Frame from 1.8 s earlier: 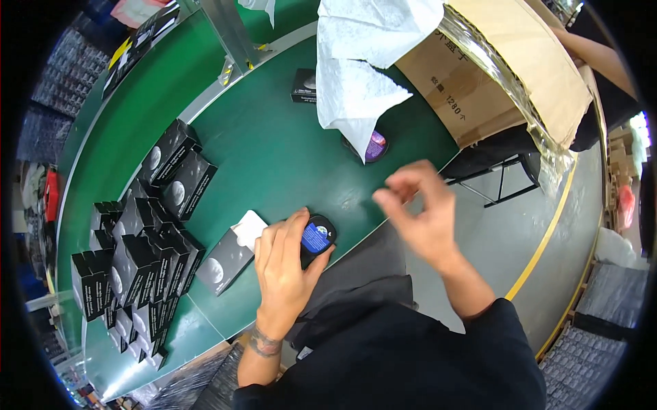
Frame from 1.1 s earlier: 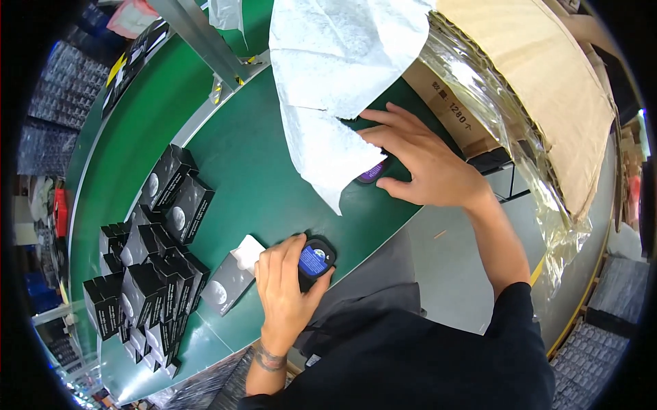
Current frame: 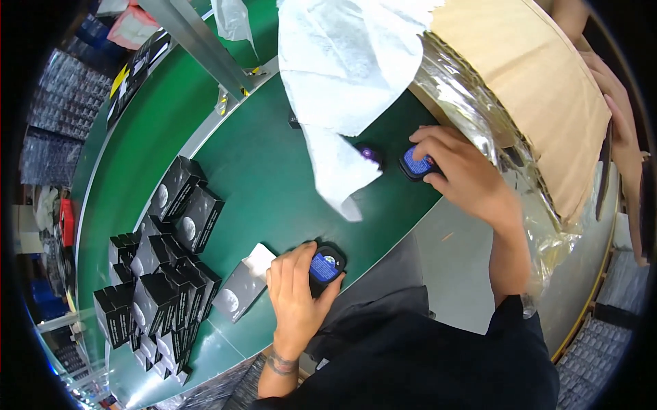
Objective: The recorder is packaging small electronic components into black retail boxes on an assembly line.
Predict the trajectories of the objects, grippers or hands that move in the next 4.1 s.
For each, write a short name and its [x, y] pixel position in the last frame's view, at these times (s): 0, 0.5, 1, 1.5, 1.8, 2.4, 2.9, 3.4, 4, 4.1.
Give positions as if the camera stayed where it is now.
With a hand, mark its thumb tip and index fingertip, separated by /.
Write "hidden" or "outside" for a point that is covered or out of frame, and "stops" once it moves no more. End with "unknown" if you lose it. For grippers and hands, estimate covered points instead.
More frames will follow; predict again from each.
black moon-print retail box: [242, 287] [242, 287] [242, 287] [242, 287] [250, 293] [237, 305] [236, 306] [236, 303] [250, 303] [251, 305]
black pod with blue label: [325, 265] [326, 264] [323, 264] [302, 250] [290, 247] hidden hidden hidden hidden hidden
black pod with purple label: [368, 157] [342, 218] [318, 274] [316, 254] [313, 246] [298, 252] [292, 256] [289, 257] [282, 271] [283, 274]
left hand: [335, 275]/[315, 244] [336, 274]/[313, 241] [328, 279]/[312, 249] [286, 295]/[254, 267] [284, 284]/[262, 260] [293, 283]/[261, 257] [293, 281]/[260, 258] [292, 283]/[265, 257] [287, 286]/[267, 262] [288, 290]/[269, 265]
right hand: [432, 181]/[421, 159] [382, 175]/[361, 143] [332, 278]/[326, 255] [325, 256]/[309, 229] [313, 246]/[295, 222] [294, 248]/[283, 230] [289, 259]/[278, 240] [302, 266]/[279, 241] [303, 278]/[283, 256] [307, 281]/[286, 258]

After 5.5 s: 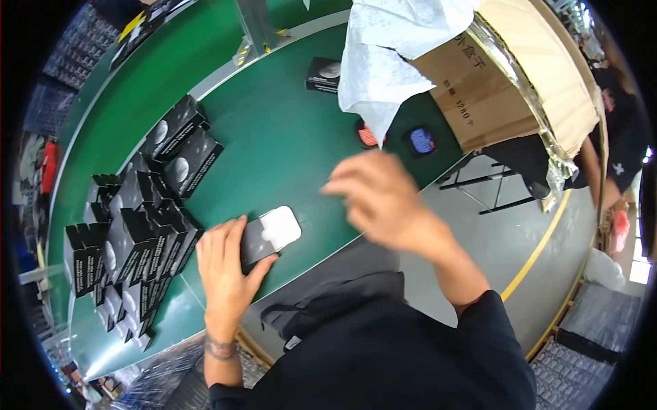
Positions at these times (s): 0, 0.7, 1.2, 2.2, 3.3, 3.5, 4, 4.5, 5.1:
black moon-print retail box: [257, 239] [260, 236] [260, 237] [260, 235] [275, 240] [297, 223] [308, 219] [302, 218] [315, 203]
black pod with blue label: [421, 140] [375, 132] [382, 137] [283, 226] hidden hidden hidden hidden hidden
black pod with red label: [369, 134] [369, 134] [365, 142] [277, 228] hidden hidden hidden hidden hidden
left hand: [270, 257]/[243, 219] [272, 253]/[245, 215] [273, 253]/[245, 215] [277, 250]/[250, 211] [309, 233]/[271, 219] [324, 223]/[275, 189] [335, 222]/[299, 187] [329, 223]/[275, 178] [340, 213]/[318, 194]
right hand: [352, 200]/[332, 189] [394, 144]/[391, 121] [390, 159]/[396, 132] [310, 233]/[287, 218] [300, 243]/[285, 210] [314, 230]/[304, 185] [326, 215]/[319, 178] [325, 237]/[324, 189] [360, 205]/[347, 180]

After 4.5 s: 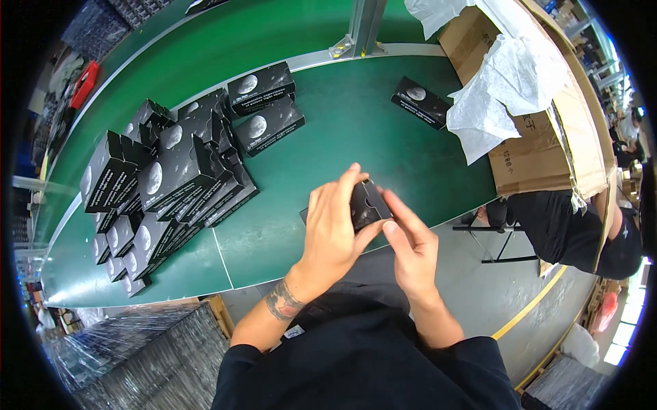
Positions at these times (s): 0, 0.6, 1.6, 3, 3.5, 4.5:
black moon-print retail box: [363, 207] [374, 197] hidden hidden hidden hidden
black moon-print retail box: [421, 102] [421, 102] [396, 113] [342, 208] [330, 196] [339, 214]
left hand: [380, 219]/[355, 163] [390, 214]/[380, 191] [233, 258]/[214, 249] [313, 219]/[334, 203] [299, 222]/[317, 171] [312, 224]/[318, 200]
right hand: [376, 230]/[385, 189] [407, 212]/[405, 187] [405, 133]/[412, 108] [337, 200]/[320, 195] [352, 191]/[343, 187] [341, 202]/[326, 201]

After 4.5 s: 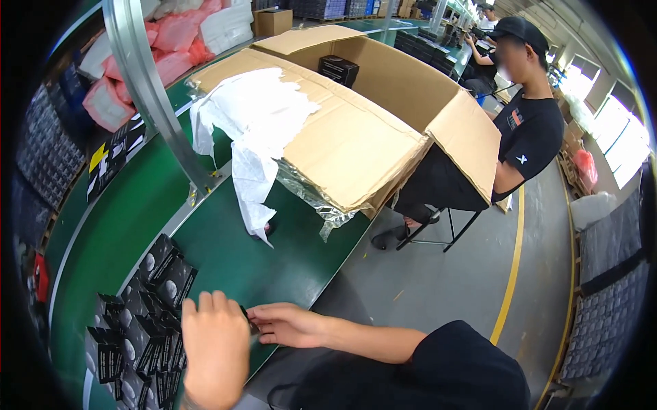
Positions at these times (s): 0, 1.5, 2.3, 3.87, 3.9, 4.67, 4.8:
black moon-print retail box: [246, 320] [251, 302] [242, 315] [274, 322] [274, 322] [225, 309] [225, 309]
black pod with purple label: hidden [287, 291] [320, 308] [301, 362] [303, 364] [303, 326] [303, 343]
black pod with red label: hidden [278, 292] [314, 317] [295, 375] [297, 378] [297, 342] [300, 359]
black pod with blue label: hidden hidden hidden hidden hidden [286, 299] [284, 314]
left hand: [237, 335]/[227, 319] [244, 332]/[238, 287] [257, 329]/[229, 301] [274, 346]/[263, 316] [276, 344]/[265, 315] [257, 330]/[233, 292] [287, 339]/[277, 301]
right hand: [254, 308]/[246, 313] [293, 284]/[270, 286] [333, 302]/[316, 296] [300, 355]/[287, 351] [300, 357]/[286, 354] [301, 322]/[289, 324] [298, 335]/[288, 337]

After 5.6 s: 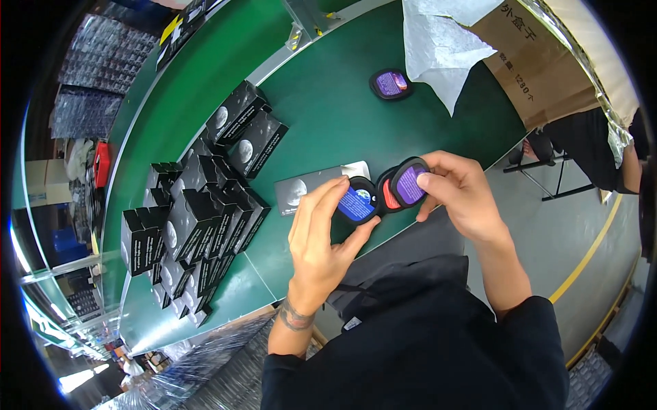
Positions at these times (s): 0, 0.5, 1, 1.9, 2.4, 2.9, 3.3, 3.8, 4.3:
black moon-print retail box: [311, 189] [311, 189] [311, 189] [311, 189] [328, 197] [331, 196] [334, 199] [337, 197] [331, 204]
black pod with purple label: [411, 182] [408, 171] [387, 204] [384, 233] [365, 182] [367, 183] [368, 190] [363, 187] [352, 195]
black pod with red label: [392, 192] [368, 201] [364, 211] [385, 211] [368, 168] hidden hidden hidden hidden
black pod with blue label: [356, 202] [350, 213] [357, 211] [388, 204] [369, 161] hidden hidden hidden hidden
left hand: [368, 216]/[346, 179] [369, 217]/[349, 183] [378, 221]/[353, 191] [382, 242]/[375, 203] [345, 213]/[338, 175] [349, 212]/[345, 170] [349, 213]/[347, 175] [349, 213]/[333, 166] [351, 217]/[328, 171]
right hand: [416, 176]/[403, 169] [417, 168]/[408, 163] [400, 201]/[393, 194] [392, 238]/[376, 193] [373, 189]/[372, 153] [373, 190]/[367, 158] [383, 206]/[359, 164] [380, 205]/[364, 175] [381, 206]/[375, 195]

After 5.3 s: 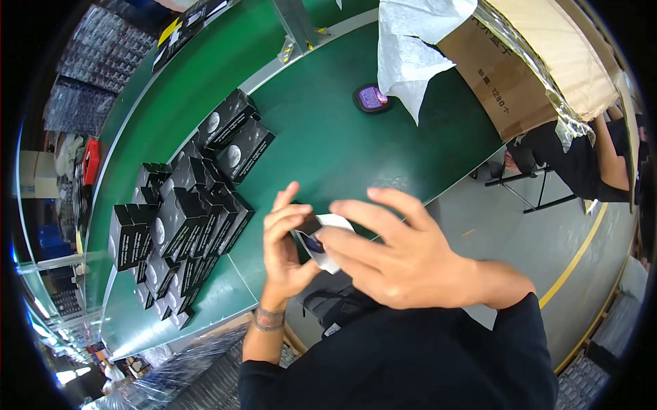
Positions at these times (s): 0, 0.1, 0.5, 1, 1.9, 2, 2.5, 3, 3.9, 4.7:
black moon-print retail box: [318, 242] [324, 237] [325, 239] [326, 231] [313, 195] [313, 195] [314, 196] [314, 193] [309, 191] [315, 198]
black pod with purple label: [373, 97] [373, 97] [373, 97] [373, 97] [375, 100] [378, 101] [408, 74] [395, 73] [342, 168] [338, 181]
black pod with blue label: hidden hidden hidden hidden hidden hidden [379, 113] [391, 88] [351, 185] [346, 191]
black pod with red label: hidden hidden hidden hidden hidden hidden hidden [377, 106] [337, 181] [333, 189]
left hand: [336, 251]/[301, 213] [346, 256]/[313, 218] [345, 253]/[305, 210] [355, 248]/[316, 203] [324, 221]/[308, 175] [324, 220]/[308, 176] [327, 222]/[307, 178] [327, 222]/[309, 176] [329, 218]/[318, 179] [336, 219]/[320, 167]
right hand: [352, 265]/[347, 247] [353, 271]/[343, 254] [368, 270]/[360, 257] [414, 234]/[405, 235] [387, 121]/[387, 92] [393, 118]/[392, 81] [383, 60]/[381, 34] [400, 93]/[399, 65] [368, 189]/[355, 168] [366, 199]/[350, 183]

